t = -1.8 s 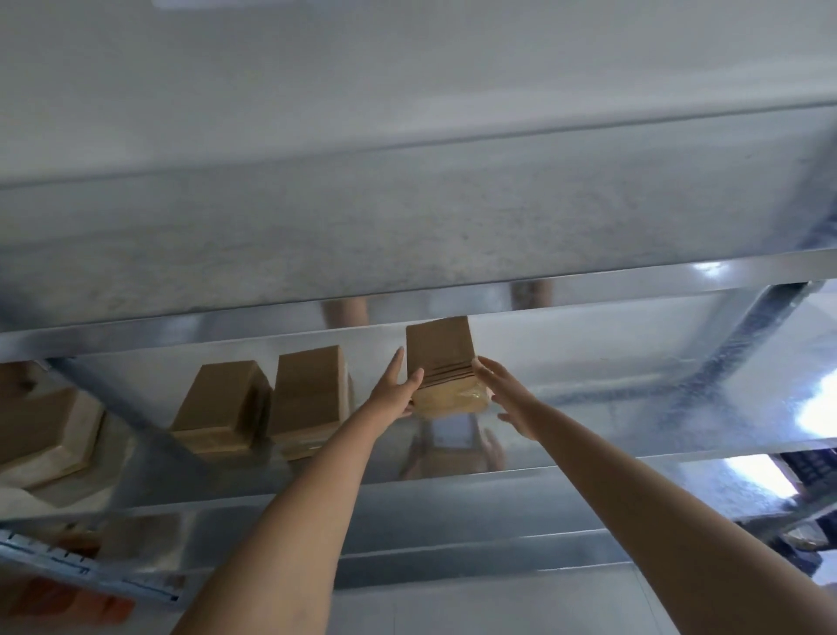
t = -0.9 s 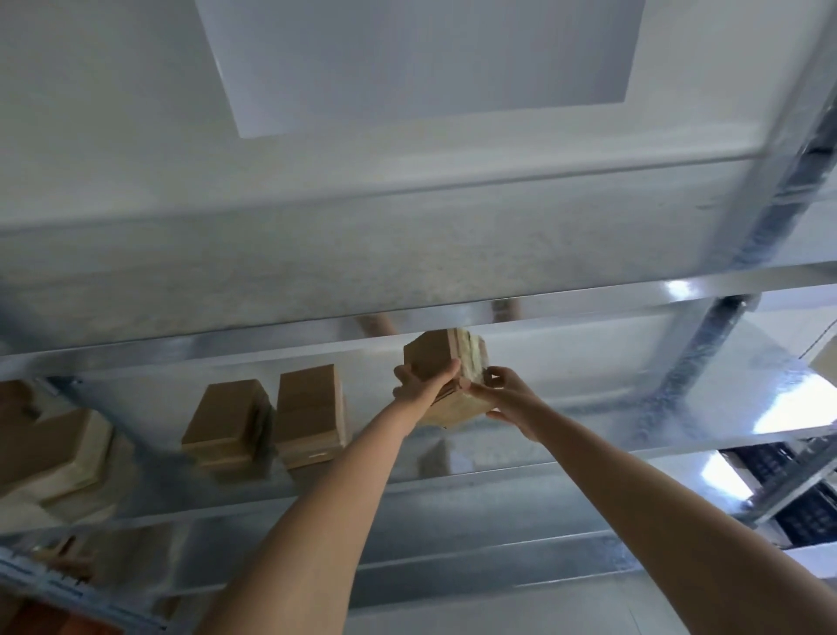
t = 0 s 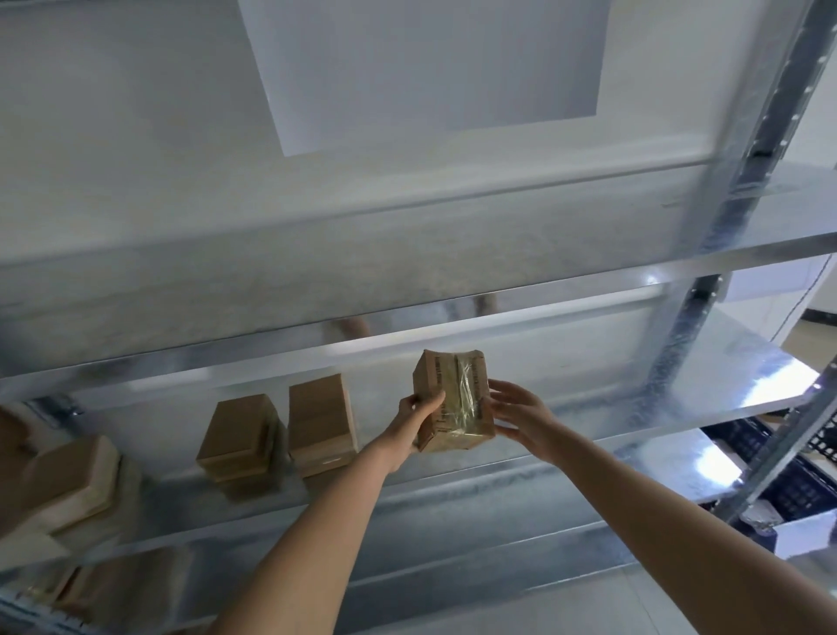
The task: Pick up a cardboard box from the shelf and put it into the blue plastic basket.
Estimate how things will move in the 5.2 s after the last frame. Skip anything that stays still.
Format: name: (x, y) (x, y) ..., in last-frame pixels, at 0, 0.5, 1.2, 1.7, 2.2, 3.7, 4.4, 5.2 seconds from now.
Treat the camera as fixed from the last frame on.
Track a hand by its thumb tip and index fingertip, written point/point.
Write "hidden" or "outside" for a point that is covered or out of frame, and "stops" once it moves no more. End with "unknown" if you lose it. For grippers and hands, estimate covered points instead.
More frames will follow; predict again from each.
small cardboard box with white paper label: (452, 399) (460, 409) (454, 417) (497, 407) (635, 361) outside outside outside
left hand: (447, 395)/(433, 401) (452, 396)/(448, 415) (449, 418)/(413, 394) (497, 417)/(460, 387) (668, 347)/(572, 325) outside outside outside
right hand: (482, 405)/(480, 386) (495, 395)/(482, 391) (504, 403)/(485, 393) (551, 386)/(517, 369) (699, 344)/(639, 322) outside outside outside

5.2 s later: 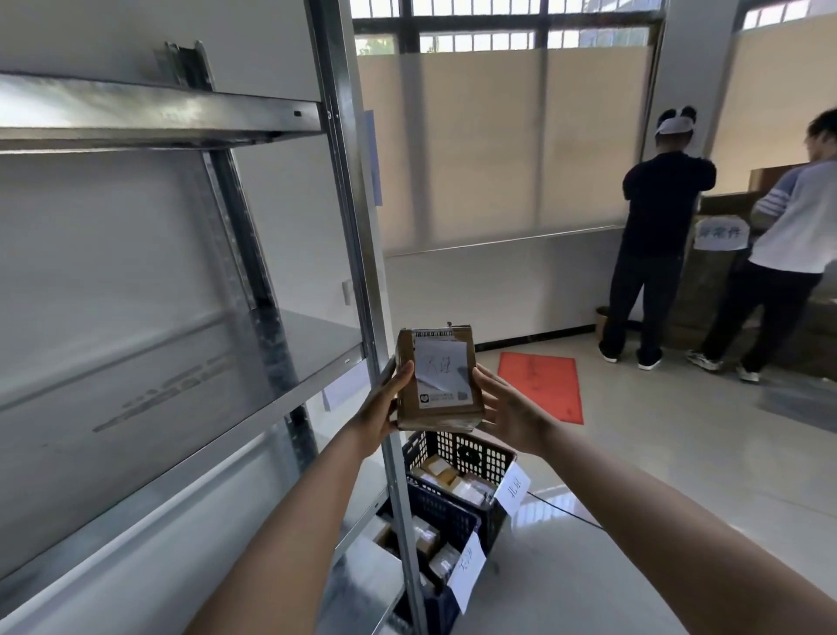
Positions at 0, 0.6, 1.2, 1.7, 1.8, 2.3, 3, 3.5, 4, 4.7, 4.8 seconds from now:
small cardboard box with white paper label: (438, 378) (504, 348) (532, 337) (508, 312) (502, 307) (474, 312) (499, 322) (468, 327) (460, 344) (480, 415) (473, 440)
left hand: (422, 364)/(418, 356) (483, 339)/(476, 335) (512, 330)/(496, 330) (493, 308)/(482, 309) (485, 305)/(475, 306) (459, 308)/(443, 316) (482, 326)/(464, 337) (448, 331)/(434, 340) (442, 348)/(434, 355) (463, 423)/(454, 431) (459, 449)/(451, 455)
right hand: (468, 379)/(455, 365) (529, 346)/(506, 341) (552, 334)/(526, 336) (520, 314)/(508, 313) (513, 307)/(499, 308) (479, 313)/(461, 321) (493, 325)/(477, 332) (468, 327)/(455, 333) (460, 343)/(444, 353) (474, 413)/(465, 415) (470, 437)/(459, 441)

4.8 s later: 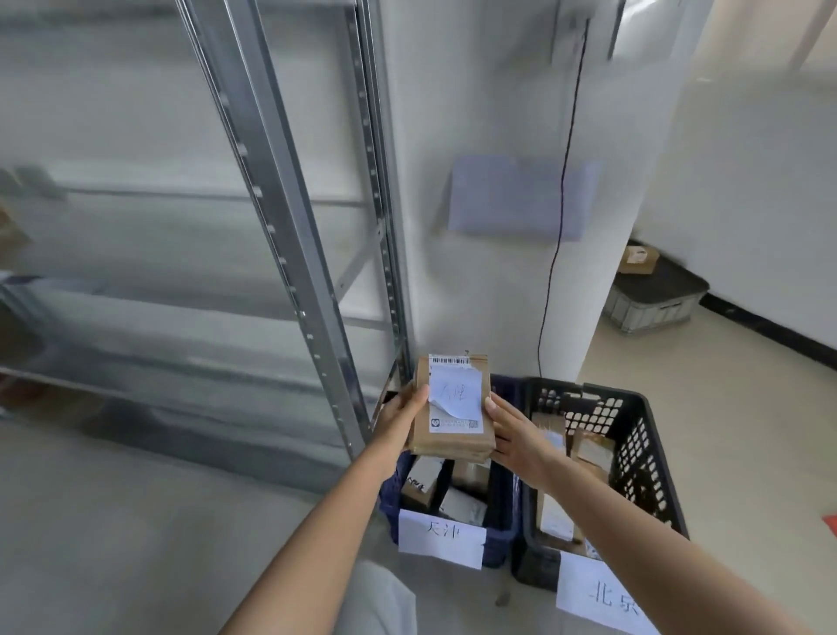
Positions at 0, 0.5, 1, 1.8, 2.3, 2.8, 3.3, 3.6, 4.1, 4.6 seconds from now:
small cardboard box with white paper label: (454, 406) (438, 480) (434, 462) (430, 464) (430, 464) (431, 465) (429, 459) (428, 466) stops
left hand: (430, 390)/(429, 389) (424, 464)/(423, 459) (419, 448)/(421, 450) (414, 454)/(415, 458) (415, 454)/(416, 456) (416, 457)/(415, 457) (421, 441)/(415, 430) (431, 416)/(421, 388) (457, 380)/(443, 341) (431, 203)/(398, 117)
right hand: (483, 407)/(477, 397) (458, 476)/(457, 468) (449, 463)/(453, 459) (439, 464)/(445, 467) (441, 467)/(445, 468) (443, 468)/(445, 469) (444, 452)/(455, 452) (444, 416)/(456, 394) (456, 379)/(470, 343) (480, 191)/(499, 124)

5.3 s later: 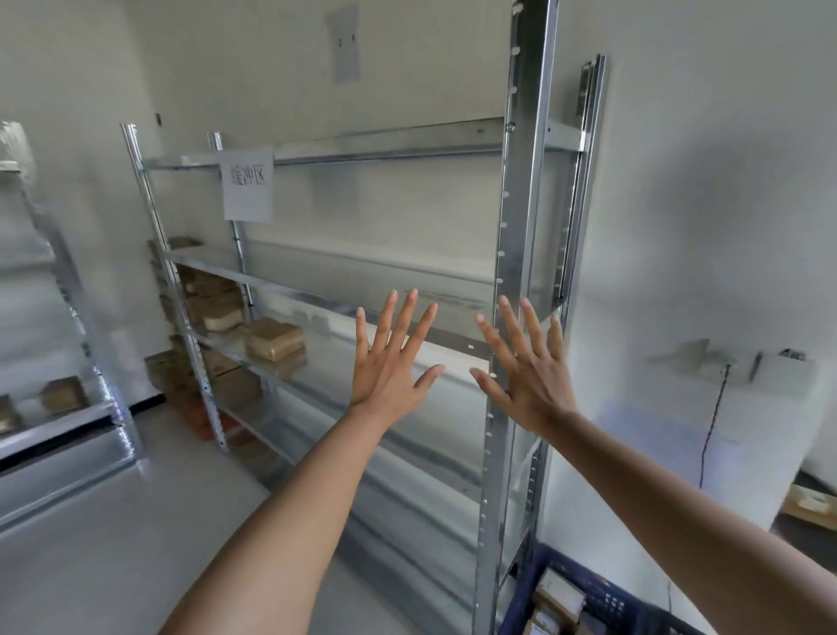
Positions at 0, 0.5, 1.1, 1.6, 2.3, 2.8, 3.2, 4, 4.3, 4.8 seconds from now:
left hand: (440, 363)/(427, 306) (275, 338)/(262, 295) (235, 299)/(217, 264) (208, 292)/(191, 261) (171, 295)/(163, 271) (187, 302)/(183, 280) (200, 308)/(202, 288) (230, 313)/(233, 298) (243, 316)/(242, 303) (261, 323)/(265, 314)
right hand: (478, 367)/(486, 317) (316, 333)/(322, 294) (271, 291)/(277, 260) (238, 294)/(243, 268) (194, 297)/(203, 275) (210, 307)/(217, 290) (232, 312)/(245, 301) (256, 314)/(276, 312) (255, 312)/(279, 312) (277, 328)/(294, 327)

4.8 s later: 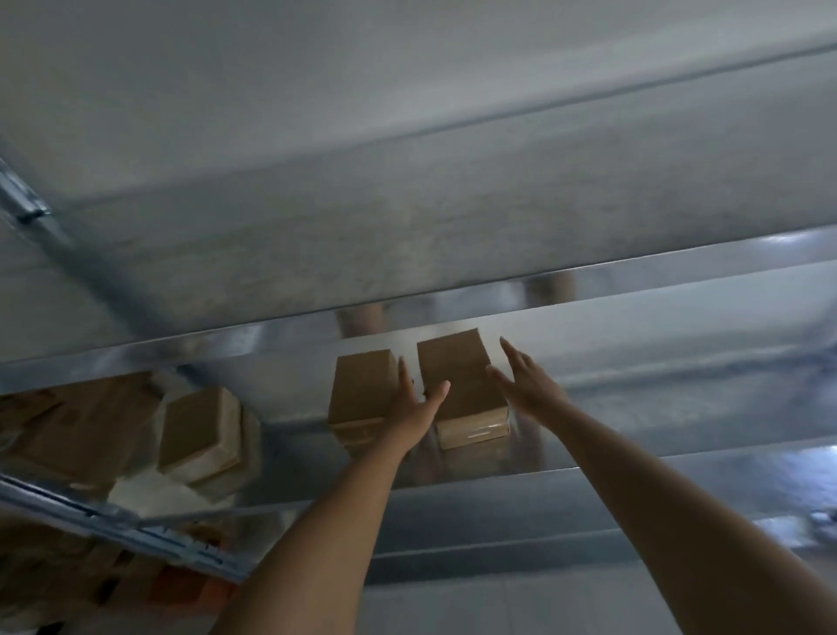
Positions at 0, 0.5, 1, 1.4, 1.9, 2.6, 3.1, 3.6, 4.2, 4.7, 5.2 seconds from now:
longer cardboard box with blue-and-white label: (463, 386) (462, 386) (454, 367) (447, 371) (452, 433) (432, 508) (423, 449) (414, 360) (378, 285) (413, 252) (623, 251)
left hand: (450, 379)/(400, 354) (441, 389)/(434, 390) (432, 378)/(426, 376) (415, 377)/(403, 369) (414, 461)/(392, 402) (421, 613)/(388, 514) (346, 537)/(371, 449) (272, 454)/(354, 345) (218, 291)/(298, 225) (282, 276)/(290, 194) (529, 254)/(558, 165)
right hand: (487, 367)/(502, 337) (492, 384)/(483, 376) (485, 369)/(482, 353) (494, 351)/(479, 346) (497, 449)/(494, 462) (506, 555)/(497, 497) (520, 511)/(486, 412) (528, 503)/(460, 342) (523, 313)/(480, 235) (533, 290)/(534, 190) (825, 302)/(740, 193)

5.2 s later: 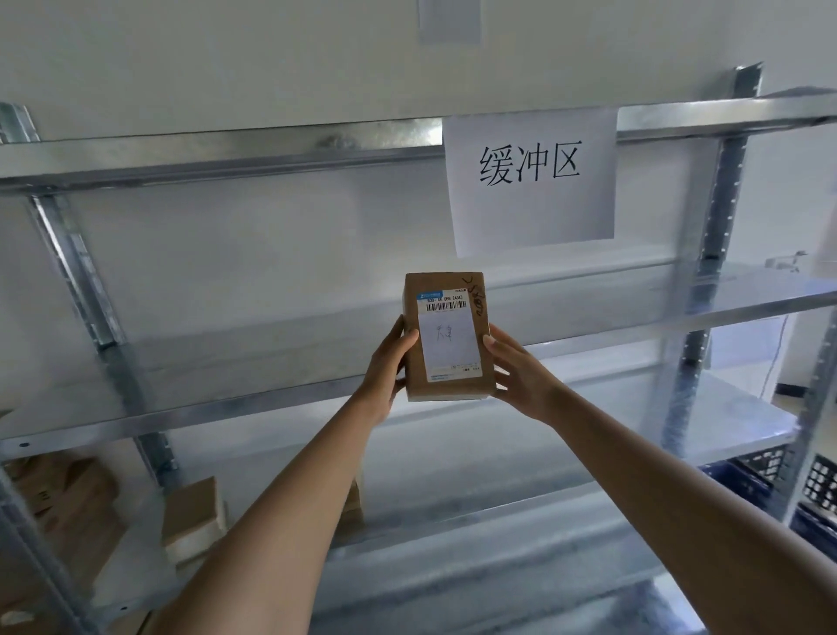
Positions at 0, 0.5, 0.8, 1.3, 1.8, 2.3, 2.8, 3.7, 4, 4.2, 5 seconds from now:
longer cardboard box with blue-and-white label: (449, 335) (565, 348) (633, 376) (734, 419) (807, 427) outside outside outside outside outside outside
left hand: (423, 329)/(430, 315) (535, 337)/(541, 327) (601, 358)/(599, 345) (698, 396)/(695, 381) (763, 401)/(764, 388) outside outside outside outside outside outside
right hand: (481, 341)/(471, 323) (599, 356)/(590, 337) (680, 393)/(661, 366) (790, 447)/(766, 415) outside outside outside outside outside outside outside

